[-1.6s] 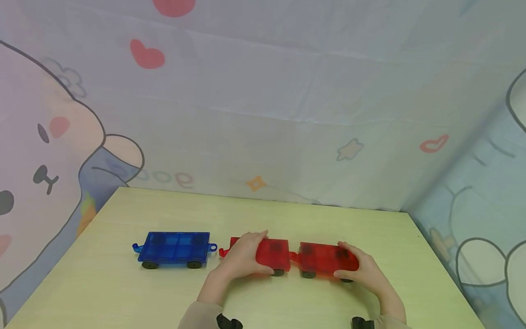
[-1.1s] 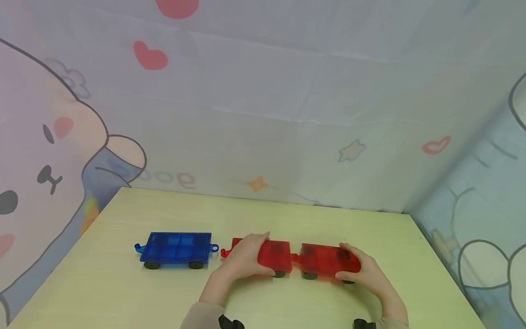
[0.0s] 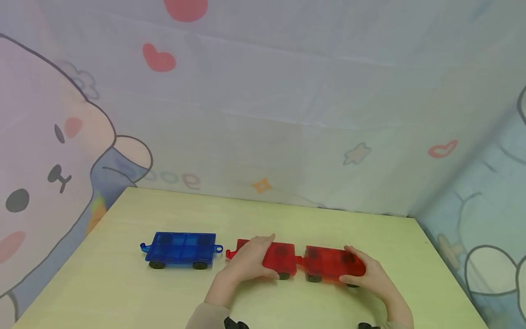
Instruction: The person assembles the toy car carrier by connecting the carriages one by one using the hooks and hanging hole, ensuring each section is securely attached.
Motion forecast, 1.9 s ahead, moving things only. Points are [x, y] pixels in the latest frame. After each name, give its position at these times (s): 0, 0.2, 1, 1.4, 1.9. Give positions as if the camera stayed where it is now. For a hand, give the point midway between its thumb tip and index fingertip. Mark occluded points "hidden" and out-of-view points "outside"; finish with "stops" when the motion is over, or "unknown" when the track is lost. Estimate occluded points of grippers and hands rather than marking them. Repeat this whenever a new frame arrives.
left hand: [275, 249] [275, 249] [235, 217] [216, 220] [206, 226]
right hand: [335, 253] [334, 253] [299, 239] [272, 237] [262, 242]

